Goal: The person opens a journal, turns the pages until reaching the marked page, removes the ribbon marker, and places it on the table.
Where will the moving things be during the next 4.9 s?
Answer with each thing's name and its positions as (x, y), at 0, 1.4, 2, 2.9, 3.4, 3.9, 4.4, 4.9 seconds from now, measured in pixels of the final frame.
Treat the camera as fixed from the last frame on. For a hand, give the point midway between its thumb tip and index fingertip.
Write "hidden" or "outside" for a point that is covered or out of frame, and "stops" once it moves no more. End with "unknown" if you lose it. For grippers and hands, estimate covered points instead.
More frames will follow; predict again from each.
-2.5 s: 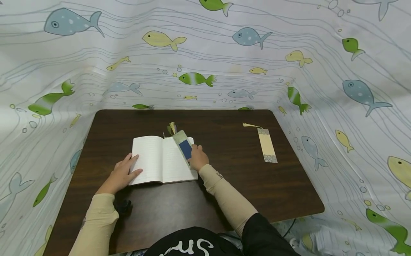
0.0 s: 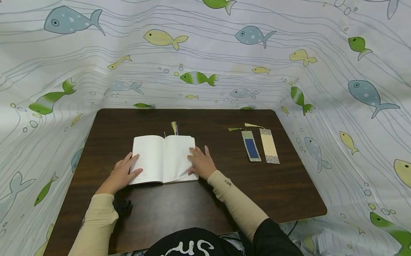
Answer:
right hand: (183, 166) (153, 175) (179, 167) (184, 163) (181, 157) (165, 152) (151, 179) (159, 174)

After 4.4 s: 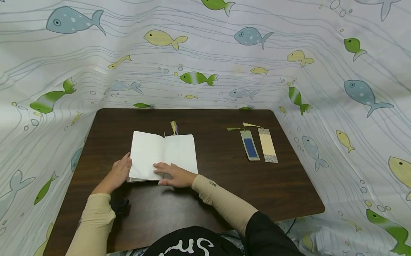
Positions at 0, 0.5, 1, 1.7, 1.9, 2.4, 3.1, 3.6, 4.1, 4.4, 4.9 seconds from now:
pale green bookmark with yellow tassel: hidden hidden hidden hidden hidden (170, 161) (170, 161) (171, 152) (181, 150) (182, 149) (209, 145)
right hand: (151, 178) (159, 173) (178, 168) (182, 165) (183, 161) (179, 152) (150, 174) (158, 171) (174, 164) (180, 161) (209, 154)

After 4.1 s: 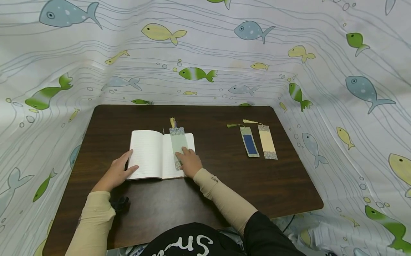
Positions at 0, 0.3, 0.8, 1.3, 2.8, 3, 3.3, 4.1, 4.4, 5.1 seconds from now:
pale green bookmark with yellow tassel: (180, 149) (181, 147) (209, 142) (229, 143) stops
right hand: (173, 161) (179, 158) (208, 151) (230, 151) (181, 152) (171, 154) (158, 165) (169, 167) (182, 165) (183, 159)

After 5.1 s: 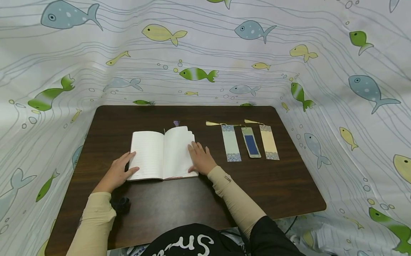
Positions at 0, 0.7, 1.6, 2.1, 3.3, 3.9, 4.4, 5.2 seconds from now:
red bookmark with purple tassel: hidden hidden hidden hidden (169, 168) (169, 168) (170, 154) (208, 148)
right hand: (184, 159) (167, 157) (167, 169) (184, 165) (182, 153) (163, 151) (152, 176) (200, 160)

